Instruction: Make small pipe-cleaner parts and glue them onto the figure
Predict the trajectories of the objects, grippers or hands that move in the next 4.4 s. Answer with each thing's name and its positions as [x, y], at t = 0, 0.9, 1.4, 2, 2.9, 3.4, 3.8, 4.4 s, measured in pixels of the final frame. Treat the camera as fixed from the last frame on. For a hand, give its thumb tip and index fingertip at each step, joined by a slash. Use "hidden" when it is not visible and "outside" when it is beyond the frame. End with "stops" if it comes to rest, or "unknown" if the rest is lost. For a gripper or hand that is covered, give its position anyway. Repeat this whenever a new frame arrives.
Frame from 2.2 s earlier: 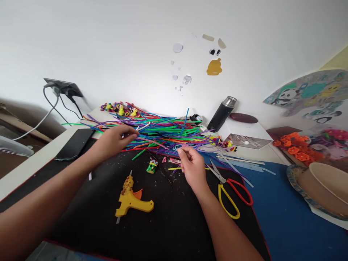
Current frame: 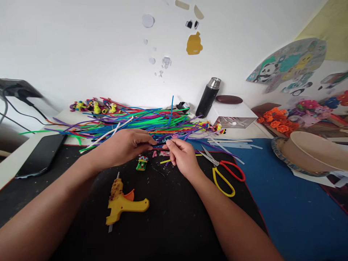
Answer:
small green pipe-cleaner figure: [142, 164] [142, 164] [142, 164] [142, 164] [142, 164] [142, 164] [145, 144] [149, 145]
black pipe cleaner: [158, 171] [158, 171] [158, 171] [158, 171] [161, 163] [162, 166] stops
left hand: [154, 146]/[156, 148] [140, 128]/[142, 129] [154, 146]/[152, 149] [160, 148]/[154, 153] [153, 159]/[147, 162] [138, 172]/[148, 160] [146, 149]/[149, 140] [153, 150]/[154, 139]
right hand: [165, 139]/[164, 150] [169, 136]/[169, 148] [161, 142]/[160, 152] [159, 144]/[164, 155] [155, 148]/[158, 154] [155, 149]/[157, 156] [154, 149]/[156, 157] [155, 146]/[159, 155]

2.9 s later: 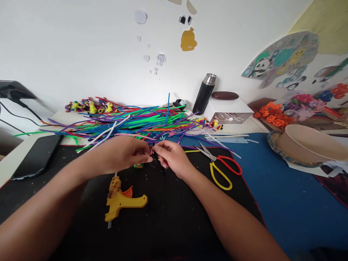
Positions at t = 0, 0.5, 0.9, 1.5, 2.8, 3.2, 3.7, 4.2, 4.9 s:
small green pipe-cleaner figure: [139, 164] [140, 161] [142, 142] [146, 142] [148, 143] stops
left hand: [150, 156]/[144, 159] [136, 170]/[146, 158] [143, 146]/[146, 137] [149, 147]/[150, 136] [151, 148]/[152, 138] stops
right hand: [151, 145]/[155, 151] [151, 146]/[154, 153] [150, 145]/[153, 153] [151, 142]/[156, 152] [151, 143]/[157, 153] [150, 144]/[158, 153] [150, 144]/[158, 154] [151, 144]/[160, 155] [150, 147]/[157, 154]

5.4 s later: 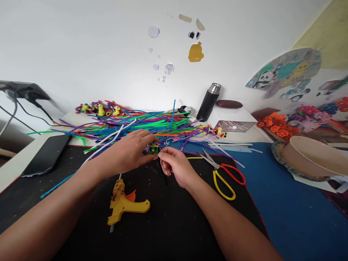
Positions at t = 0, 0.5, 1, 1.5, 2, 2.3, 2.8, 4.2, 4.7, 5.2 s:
small green pipe-cleaner figure: [154, 150] [154, 149] [154, 149] [150, 149] [142, 164] stops
black pipe cleaner: [162, 170] [162, 169] [162, 168] [162, 170] [162, 170] [162, 172] [161, 169] [148, 141] [153, 141] [154, 140]
left hand: [155, 154]/[158, 145] [155, 154]/[158, 145] [156, 154]/[158, 145] [150, 155]/[154, 145] [139, 169]/[147, 160] [151, 153]/[158, 148] [154, 155]/[156, 160] [142, 134]/[139, 137] [146, 138]/[144, 141] [147, 139]/[146, 143]
right hand: [157, 154]/[161, 157] [158, 154]/[161, 157] [157, 153]/[160, 157] [157, 155]/[160, 157] [157, 155]/[160, 157] [153, 159]/[159, 161] [152, 159]/[156, 162] [157, 151]/[159, 156] [221, 180]/[221, 166] [228, 185]/[224, 173]

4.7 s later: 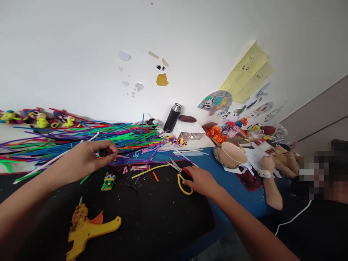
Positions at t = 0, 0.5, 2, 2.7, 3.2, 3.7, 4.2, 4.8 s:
red and yellow handled scissors: [183, 175] [183, 175] [131, 177] [130, 176] [127, 176] [129, 174] [132, 174] [134, 174]
black pipe cleaner: [124, 156] [126, 155] [131, 137] [130, 138] [135, 144] [136, 144] [137, 147] [131, 154]
left hand: [117, 154]/[113, 157] [119, 155]/[116, 158] [122, 145]/[118, 149] [122, 148]/[118, 153] [120, 155]/[120, 158] [121, 156]/[121, 160] [122, 157]/[123, 161] [124, 152]/[121, 153]
right hand: [184, 180]/[184, 169] [189, 183]/[186, 175] [135, 175]/[123, 177] [125, 174]/[124, 175] [117, 177]/[123, 179] [117, 176]/[124, 179] [119, 178]/[125, 180] [124, 179]/[131, 181]

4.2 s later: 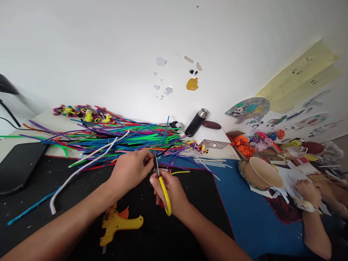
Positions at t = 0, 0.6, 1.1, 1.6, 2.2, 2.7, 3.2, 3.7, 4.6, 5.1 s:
red and yellow handled scissors: [162, 183] [165, 183] [164, 183] [166, 183] [169, 184] [173, 189] [174, 192] [192, 191] [201, 200] [201, 200]
black pipe cleaner: [163, 152] [158, 158] [156, 159] [160, 155] [162, 154] [164, 159] [164, 164] [163, 163] [162, 161] [162, 154]
left hand: [149, 160]/[149, 162] [152, 156]/[148, 155] [153, 158]/[147, 162] [154, 161]/[150, 166] [154, 162]/[151, 168] [155, 167]/[151, 175] [155, 171]/[151, 177] [154, 158]/[150, 161] [154, 155]/[150, 156] [155, 150]/[148, 156]
right hand: [146, 181]/[150, 182] [149, 181]/[154, 184] [148, 181]/[152, 185] [149, 181]/[152, 183] [147, 183]/[153, 185] [151, 187]/[156, 190] [151, 191]/[156, 195] [182, 194]/[185, 190] [163, 164]/[162, 160] [161, 153]/[162, 157]

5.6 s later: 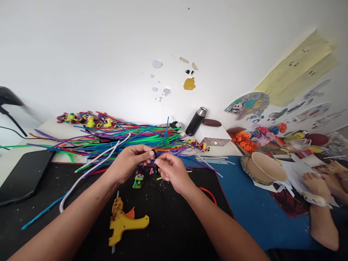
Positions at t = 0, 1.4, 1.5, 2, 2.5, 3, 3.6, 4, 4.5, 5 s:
black pipe cleaner: [155, 154] [157, 157] [158, 157] [160, 157] [158, 159] [159, 160] [158, 163] [157, 167] [156, 168] [156, 171]
left hand: [159, 153]/[151, 157] [160, 156]/[154, 159] [159, 157]/[154, 159] [161, 160]/[160, 158] [159, 158]/[159, 158] [159, 161]/[161, 160] [158, 157]/[159, 161] [162, 168]/[154, 173] [160, 166]/[152, 173] [158, 172]/[148, 176]
right hand: [154, 159]/[158, 164] [157, 158]/[157, 161] [157, 158]/[157, 161] [158, 160]/[161, 164] [157, 164]/[161, 168] [158, 165]/[161, 170] [158, 167]/[161, 170] [156, 168]/[160, 172] [155, 169]/[158, 173] [157, 175]/[157, 180]

